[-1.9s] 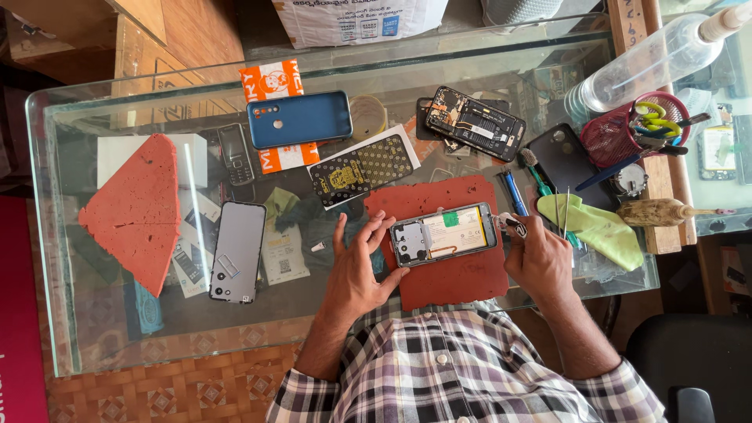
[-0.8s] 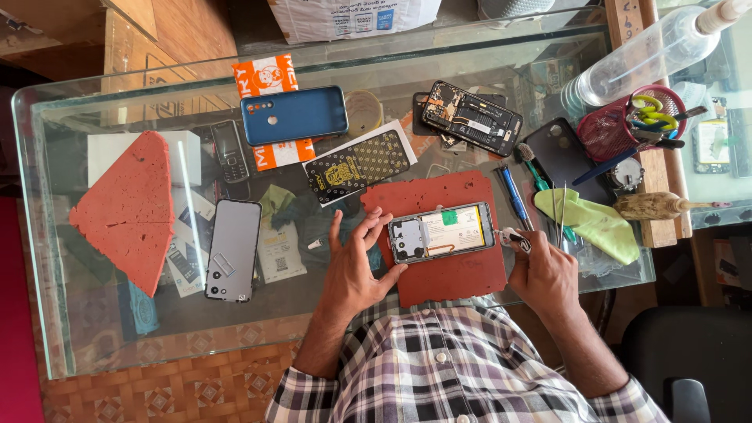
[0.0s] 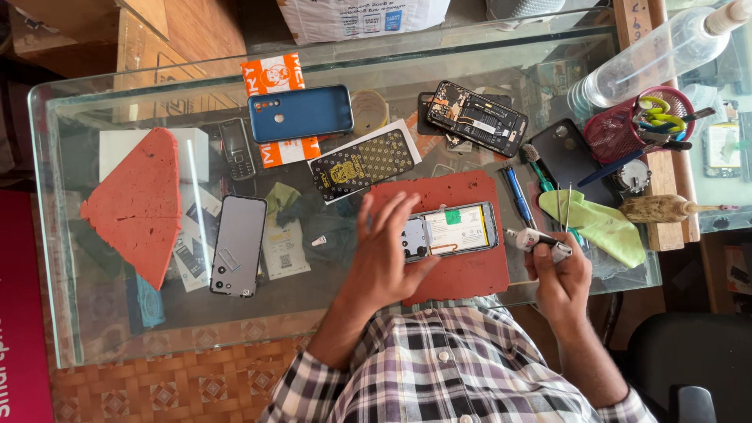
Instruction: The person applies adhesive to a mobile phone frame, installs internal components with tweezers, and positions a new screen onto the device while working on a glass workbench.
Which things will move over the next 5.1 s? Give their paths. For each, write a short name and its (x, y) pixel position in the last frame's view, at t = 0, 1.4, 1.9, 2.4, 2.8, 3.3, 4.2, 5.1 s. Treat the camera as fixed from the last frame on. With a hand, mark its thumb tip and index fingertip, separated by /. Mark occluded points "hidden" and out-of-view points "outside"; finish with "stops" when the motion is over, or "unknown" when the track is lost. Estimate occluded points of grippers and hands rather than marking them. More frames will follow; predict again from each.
white glue tube: (538, 242) (411, 211) (419, 209) (428, 208) (440, 212) (453, 211) (479, 203) (511, 200)
left hand: (438, 257)/(408, 201) (465, 275)/(451, 251) (462, 274)/(451, 254) (455, 271)/(451, 254) (458, 272)/(450, 241) (454, 269)/(453, 237) (456, 269)/(456, 235) (468, 267)/(457, 234)
right hand: (540, 244)/(533, 246) (412, 220)/(416, 204) (420, 214)/(427, 204) (429, 212)/(438, 205) (437, 212)/(451, 206) (455, 212)/(463, 204) (478, 206)/(491, 206) (512, 205)/(517, 192)

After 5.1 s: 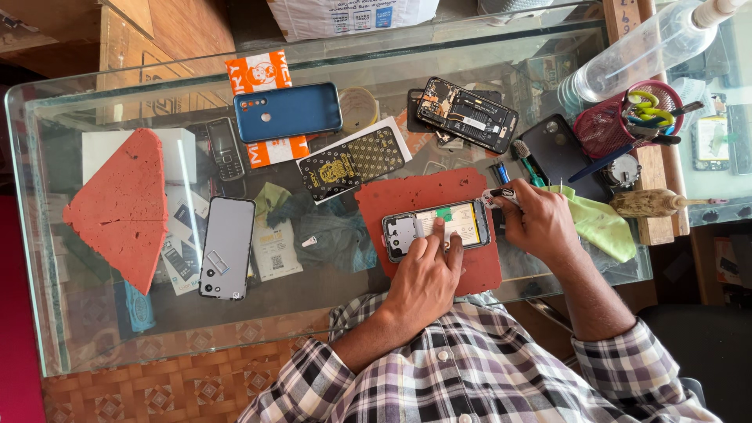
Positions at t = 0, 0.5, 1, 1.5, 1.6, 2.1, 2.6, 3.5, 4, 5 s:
white glue tube: (502, 197) (510, 204) (516, 239) (400, 253) (375, 263) (305, 259) (382, 289) (406, 302) stops
small white glue cap: (309, 241) (309, 241) (309, 241) (309, 241) (309, 241) (312, 242) (348, 261) (446, 310) stops
left hand: (460, 265)/(449, 232) (461, 266)/(450, 232) (457, 254)/(445, 230) (418, 260)/(426, 253) (398, 262)/(399, 264) (304, 268)/(301, 247) (412, 287)/(413, 287) (423, 290)/(400, 291) (423, 292)/(401, 290) (419, 285)/(401, 291)
right hand: (503, 202)/(508, 189) (517, 209)/(520, 195) (521, 244)/(522, 231) (419, 302)/(405, 257) (400, 320)/(390, 268) (424, 296)/(416, 256) (419, 302)/(405, 279) (443, 318)/(440, 302) (443, 313)/(439, 297) (441, 313)/(436, 295)

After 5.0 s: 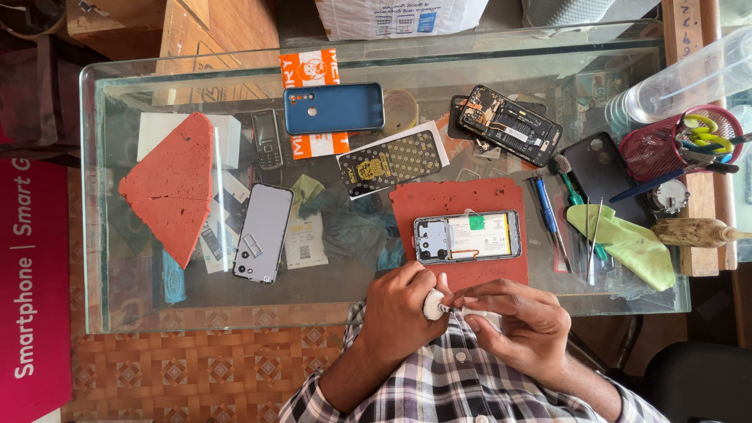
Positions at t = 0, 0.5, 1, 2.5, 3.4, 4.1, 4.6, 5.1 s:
white glue tube: (435, 305) (438, 301) (452, 285) hidden hidden hidden hidden hidden
small white glue cap: (472, 313) (455, 304) hidden hidden hidden hidden hidden hidden
left hand: (448, 289)/(429, 294) (439, 292)/(431, 286) (449, 296)/(443, 279) (382, 220)/(372, 212) (368, 216)/(370, 210) (441, 288)/(406, 207) (432, 276)/(399, 208) (433, 271)/(403, 209)
right hand: (470, 320)/(467, 301) (453, 313)/(461, 304) (459, 293)/(473, 287) unknown

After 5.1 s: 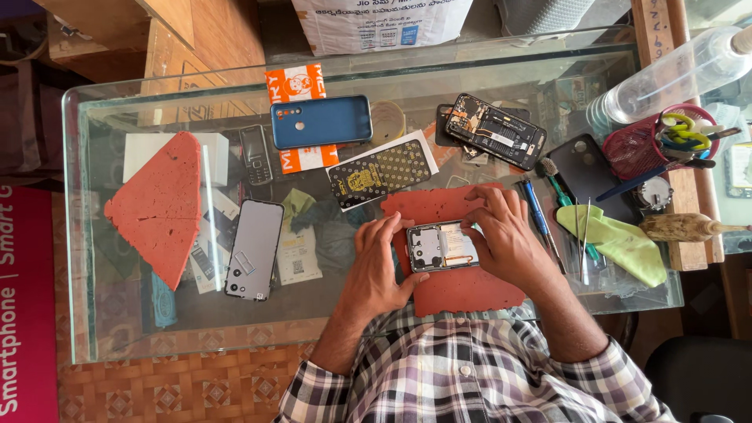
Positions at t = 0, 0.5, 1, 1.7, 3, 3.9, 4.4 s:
light green cloth: (615, 241) (615, 241) (598, 221) (602, 218) (627, 234) stops
left hand: (429, 276)/(396, 215) (429, 272)/(400, 221) (438, 253)/(419, 208) (479, 218)/(479, 214) (470, 224)/(476, 216) (480, 222)/(474, 223) (481, 218)/(472, 221)
right hand: (471, 235)/(470, 225) (469, 240)/(467, 232) (588, 226)/(599, 226) (610, 224)/(614, 225) (677, 167)/(684, 155) (498, 244)/(491, 218) (494, 241)/(489, 224)

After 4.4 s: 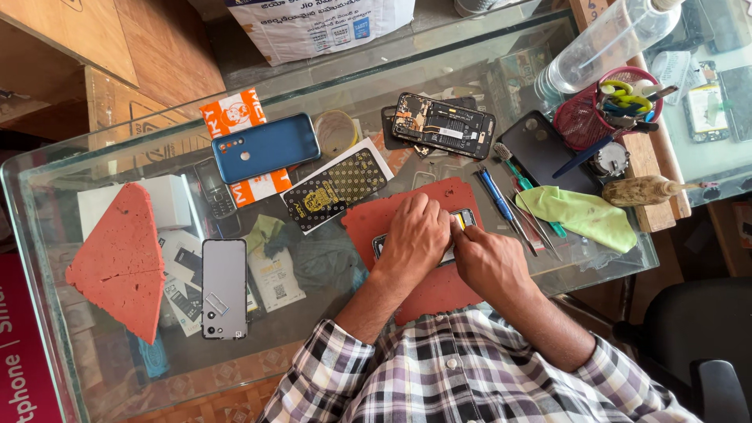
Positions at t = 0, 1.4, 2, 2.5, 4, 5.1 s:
thin metal pry tool: (510, 216) (510, 216) (510, 216) (516, 214) (498, 259) (483, 265)
left hand: (443, 220)/(435, 225) (425, 235)/(421, 227) (436, 237)/(435, 231) (441, 228)/(441, 225) (440, 216)/(435, 216) (442, 216)/(438, 217)
right hand: (461, 240)/(453, 224) (447, 241)/(447, 234) (505, 222)/(510, 217) (518, 221)/(523, 220) (464, 239)/(465, 231) (456, 236)/(459, 230)

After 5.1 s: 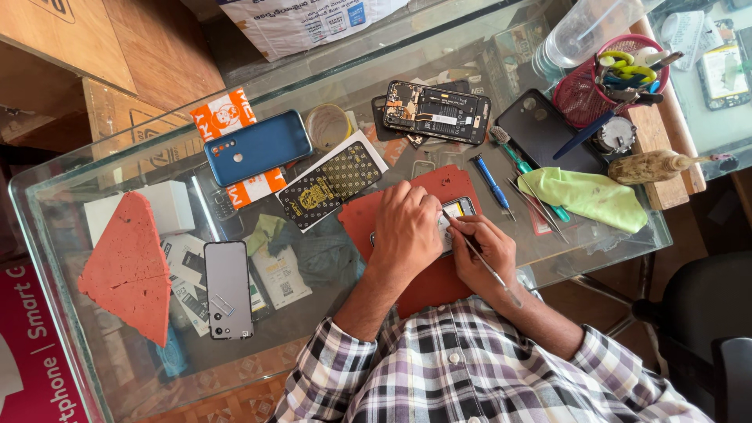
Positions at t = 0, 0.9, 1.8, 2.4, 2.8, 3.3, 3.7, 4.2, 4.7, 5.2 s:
thin metal pry tool: (482, 257) (479, 257) (477, 264) (476, 263) (482, 269) (528, 281) (554, 237) (547, 221) stops
left hand: (436, 209)/(433, 211) (432, 205)/(429, 207) (426, 207)/(428, 209) (425, 209)/(428, 208) (430, 202)/(429, 205) (440, 238)/(437, 217) (453, 262)/(439, 234) (455, 265)/(441, 237) (442, 263)/(440, 235) (434, 263)/(435, 241)
right hand: (452, 229)/(455, 223) (449, 229)/(454, 223) (443, 227)/(447, 222) (443, 226)/(444, 220) (447, 225)/(450, 221) (502, 217)/(505, 214) (547, 213)/(545, 201) (544, 238)/(536, 188) (517, 226)/(521, 190) (460, 261)/(434, 222)

